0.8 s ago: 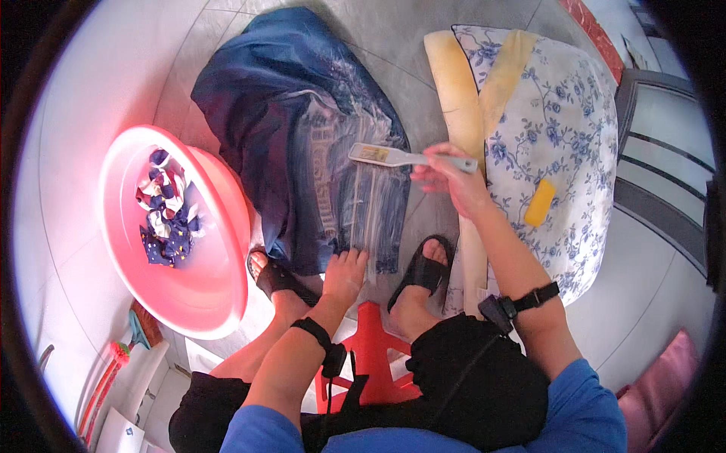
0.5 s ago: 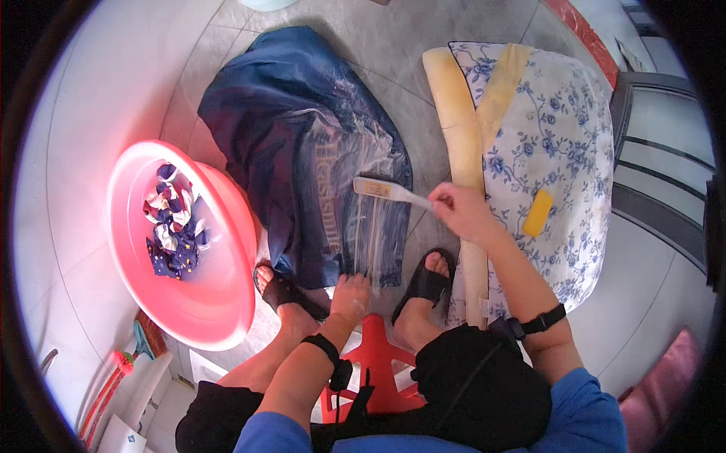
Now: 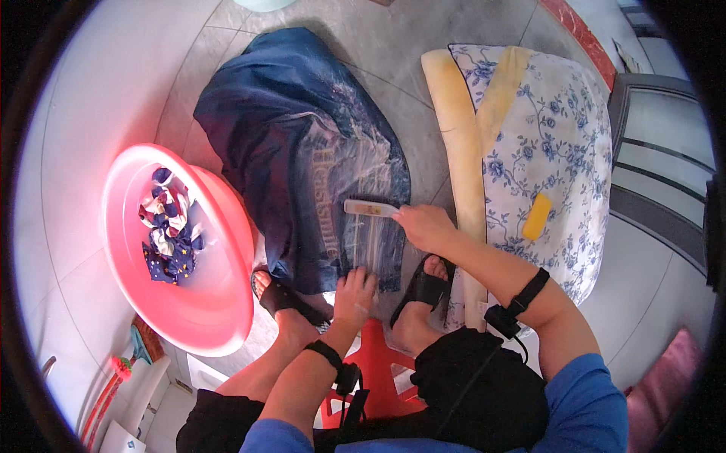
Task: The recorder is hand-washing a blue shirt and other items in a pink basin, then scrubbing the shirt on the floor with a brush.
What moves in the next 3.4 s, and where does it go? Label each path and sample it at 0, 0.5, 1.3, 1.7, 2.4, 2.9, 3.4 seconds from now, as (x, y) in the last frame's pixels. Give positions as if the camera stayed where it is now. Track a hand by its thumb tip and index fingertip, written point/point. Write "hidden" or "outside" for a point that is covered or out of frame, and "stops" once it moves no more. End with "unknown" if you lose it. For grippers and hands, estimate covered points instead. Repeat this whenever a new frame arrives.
white long-handled scrub brush: (391, 212) (387, 209) (375, 163) (385, 127) (403, 132) (379, 245) (397, 182)
left hand: (371, 289)/(369, 276) (375, 304)/(373, 300) (379, 308)/(379, 305) (383, 305)/(382, 301) (385, 306)/(385, 304) (379, 313)/(379, 307) (384, 304)/(383, 302)
right hand: (397, 220)/(406, 221) (389, 215)/(407, 206) (382, 192)/(402, 186) (393, 163)/(398, 165) (388, 207)/(405, 209) (387, 227)/(397, 221) (404, 193)/(418, 194)

